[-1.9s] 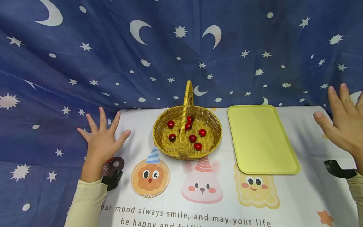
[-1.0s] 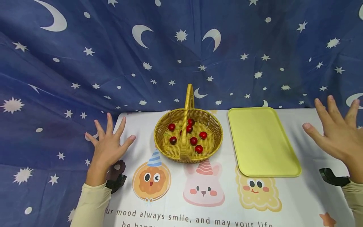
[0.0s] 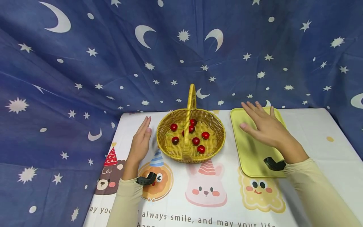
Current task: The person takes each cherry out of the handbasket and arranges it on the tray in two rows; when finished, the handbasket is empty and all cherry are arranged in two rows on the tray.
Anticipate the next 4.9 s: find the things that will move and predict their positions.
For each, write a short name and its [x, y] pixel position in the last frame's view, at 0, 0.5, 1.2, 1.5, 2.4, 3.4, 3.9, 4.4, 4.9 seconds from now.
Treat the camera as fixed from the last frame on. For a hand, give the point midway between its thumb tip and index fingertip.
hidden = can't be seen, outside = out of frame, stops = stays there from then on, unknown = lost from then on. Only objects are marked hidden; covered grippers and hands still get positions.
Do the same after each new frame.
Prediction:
red cherry: [174, 127] [174, 127] [174, 127] [174, 127] [174, 127] [174, 128] [178, 125] [190, 120] [212, 114]
left hand: [150, 122] [155, 123] [157, 125] [159, 126] [159, 126] [161, 127] [162, 129] stops
right hand: [241, 114] [216, 116] [192, 124] [185, 127] [171, 124] [173, 129] [177, 126] [191, 121] [211, 116]

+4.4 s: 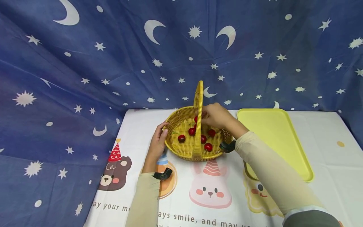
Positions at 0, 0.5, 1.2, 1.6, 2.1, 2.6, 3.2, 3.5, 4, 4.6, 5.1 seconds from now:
red cherry: [197, 119] [220, 114] [241, 115] [247, 116] [251, 117] [247, 117] [246, 113] stops
right hand: [198, 120] [218, 116] [240, 116] [245, 117] [249, 118] [246, 117] [245, 113] stops

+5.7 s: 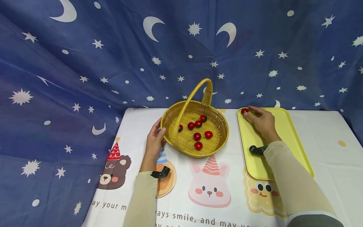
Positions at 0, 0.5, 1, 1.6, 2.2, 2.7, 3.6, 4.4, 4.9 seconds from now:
right hand: [246, 110] [248, 108] [237, 108] [219, 108] [201, 111] [188, 113] [181, 124] [181, 127] [181, 129]

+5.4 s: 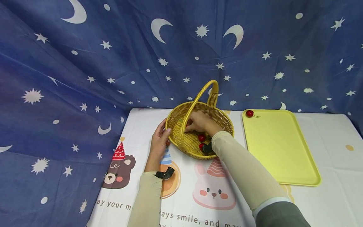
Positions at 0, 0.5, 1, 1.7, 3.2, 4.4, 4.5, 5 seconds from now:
red cherry: [186, 128] [188, 126] [192, 125] [186, 144] [185, 142] [196, 132] [199, 132] [213, 129]
right hand: [186, 130] [187, 127] [194, 124] [188, 133] [185, 146] [197, 134] [199, 134] [211, 131]

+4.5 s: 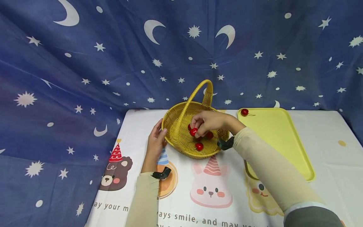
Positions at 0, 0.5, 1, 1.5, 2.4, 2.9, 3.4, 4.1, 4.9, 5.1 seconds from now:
red cherry: [194, 132] [208, 129] [225, 126] [242, 121] [260, 118] [264, 113] stops
right hand: [194, 134] [207, 130] [222, 127] [238, 121] [259, 116] [264, 113] stops

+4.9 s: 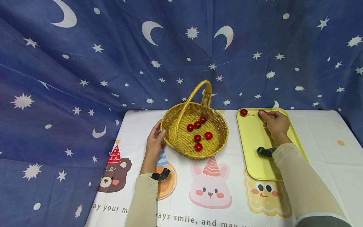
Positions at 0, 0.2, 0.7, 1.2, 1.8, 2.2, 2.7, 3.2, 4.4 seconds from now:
right hand: [262, 113] [262, 113] [262, 113] [264, 112] [264, 113] [251, 112] [231, 113] [213, 116] [187, 124]

